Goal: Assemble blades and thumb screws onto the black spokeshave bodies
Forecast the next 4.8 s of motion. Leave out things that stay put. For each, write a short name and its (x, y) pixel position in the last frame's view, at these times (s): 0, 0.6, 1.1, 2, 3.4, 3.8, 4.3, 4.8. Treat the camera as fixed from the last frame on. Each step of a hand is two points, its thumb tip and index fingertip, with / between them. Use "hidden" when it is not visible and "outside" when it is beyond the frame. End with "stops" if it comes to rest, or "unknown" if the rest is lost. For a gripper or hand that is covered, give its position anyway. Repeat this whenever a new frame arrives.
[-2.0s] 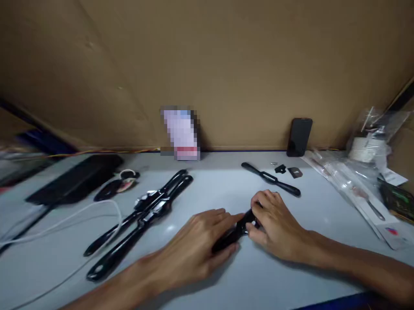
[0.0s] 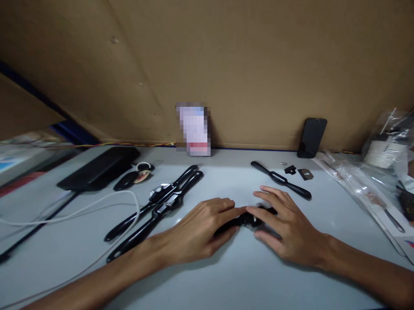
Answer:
black spokeshave body: (248, 219) (248, 218) (247, 219) (228, 180) (271, 179) stops
black spokeshave body: (168, 205) (168, 205) (168, 205) (168, 205) (257, 211) (257, 211) (251, 221) (251, 222)
dark steel blade: hidden (250, 226) (254, 226) (277, 196) hidden hidden hidden hidden
left hand: (235, 223)/(251, 212) (236, 225)/(253, 212) (237, 224)/(253, 212) (222, 197)/(226, 184) (234, 215)/(253, 197) (237, 220)/(256, 199) (231, 222)/(255, 222) (236, 222)/(246, 234)
right hand: (256, 228)/(246, 211) (255, 227)/(252, 230) (266, 216)/(256, 224) (277, 188)/(272, 183) (274, 211)/(256, 210) (261, 225)/(254, 213) (257, 227)/(256, 215) (260, 222)/(256, 212)

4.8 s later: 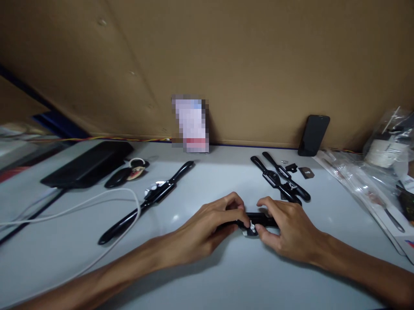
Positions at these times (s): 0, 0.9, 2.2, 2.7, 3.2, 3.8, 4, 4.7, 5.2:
left hand: (236, 222)/(246, 234) (235, 226)/(245, 219) (239, 227)/(243, 221) (240, 227)/(249, 216) (240, 226)/(250, 215) (239, 227)/(250, 218) (238, 226)/(250, 216) stops
right hand: (260, 222)/(256, 212) (273, 219)/(269, 217) (253, 235)/(250, 236) (261, 224)/(250, 216) (252, 239)/(250, 230) (256, 225)/(249, 229) (268, 216)/(252, 209) (255, 234)/(251, 238) (260, 222)/(252, 210)

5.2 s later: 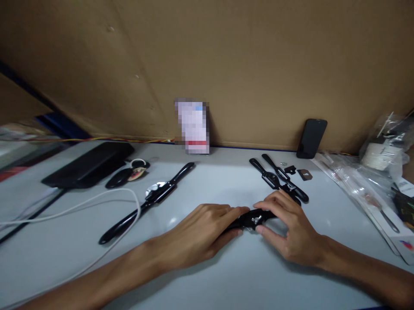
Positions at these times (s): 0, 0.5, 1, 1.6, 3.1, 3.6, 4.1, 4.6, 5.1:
black spokeshave body: (270, 179) (270, 179) (270, 179) (270, 179) (272, 173) (275, 172) stops
black spokeshave body: (252, 220) (248, 220) (246, 221) (249, 190) (262, 174) (264, 171) (263, 175) stops
black spokeshave body: (158, 193) (158, 193) (158, 193) (153, 198) (226, 207) (230, 219) (245, 218) (250, 224) (246, 224)
flat steel blade: hidden (252, 225) (254, 227) (275, 190) hidden (268, 194) stops
left hand: (240, 226)/(251, 215) (239, 226)/(251, 215) (239, 225)/(251, 214) (215, 179)/(221, 166) (239, 217)/(239, 208) (243, 223)/(249, 191) (232, 205)/(242, 203) (231, 225)/(252, 226) (230, 229)/(248, 234)
right hand: (260, 223)/(252, 211) (260, 220)/(252, 227) (256, 226)/(253, 216) (281, 182)/(272, 183) (266, 204)/(258, 189) (276, 191)/(267, 188) (270, 206)/(261, 209) (256, 228)/(251, 221) (259, 222)/(252, 221)

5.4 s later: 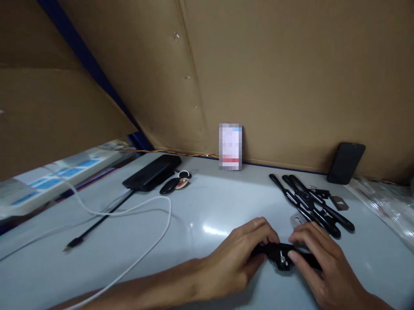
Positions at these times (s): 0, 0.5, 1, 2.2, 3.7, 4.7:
left hand: (259, 255)/(278, 254) (262, 254)/(280, 254) (263, 249)/(280, 253) (262, 247)/(281, 247) (263, 247)/(284, 249) (259, 251)/(283, 263)
right hand: (293, 247)/(287, 249) (286, 263)/(276, 261) (295, 260)/(276, 265) (301, 246)/(300, 242) (297, 244)/(292, 250) (299, 248)/(288, 250)

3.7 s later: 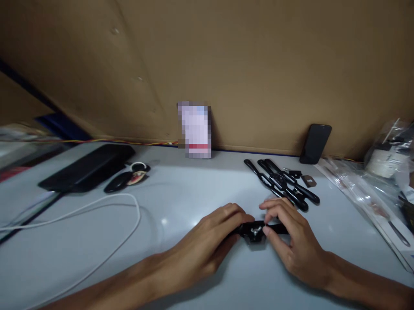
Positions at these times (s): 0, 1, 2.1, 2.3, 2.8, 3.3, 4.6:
black spokeshave body: (278, 180) (278, 180) (278, 180) (278, 180) (278, 180) (278, 180) (244, 202)
black spokeshave body: (266, 180) (266, 180) (266, 180) (266, 180) (266, 180) (266, 180) (230, 202)
black spokeshave body: (254, 231) (255, 233) (257, 232) (256, 233) (249, 234) (257, 230) (215, 215)
dark steel blade: (257, 245) hidden hidden hidden hidden (275, 212) hidden
left hand: (236, 231)/(256, 229) (233, 235)/(256, 242) (235, 237)/(267, 232) (237, 237)/(269, 225) (238, 231)/(254, 214) (235, 227)/(254, 234) (239, 213)/(250, 192)
right hand: (269, 223)/(264, 229) (273, 226)/(262, 229) (271, 227)/(257, 224) (271, 227)/(257, 223) (250, 244)/(243, 224) (276, 204)/(273, 200) (271, 199)/(264, 183)

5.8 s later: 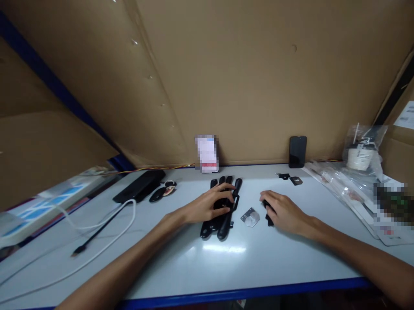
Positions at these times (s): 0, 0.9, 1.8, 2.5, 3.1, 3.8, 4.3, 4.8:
black spokeshave body: (223, 205) (200, 192) (195, 195) stops
black spokeshave body: (217, 205) (190, 202) (187, 204) stops
black spokeshave body: (210, 209) (179, 208) stops
black spokeshave body: (233, 205) (221, 204) (227, 203) (250, 207) stops
left hand: (228, 209)/(232, 207) (225, 204)/(226, 209) (227, 204)/(228, 202) (245, 222)/(247, 206) (237, 192)/(244, 184) (237, 230)/(238, 232) (246, 242)/(239, 238) (248, 241)/(244, 235)
right hand: (269, 206)/(259, 206) (251, 232)/(246, 228) (267, 200)/(267, 181) (260, 205)/(257, 185) (263, 194)/(262, 197) (267, 179)/(264, 181) (227, 154)/(210, 136) (219, 149)/(215, 133)

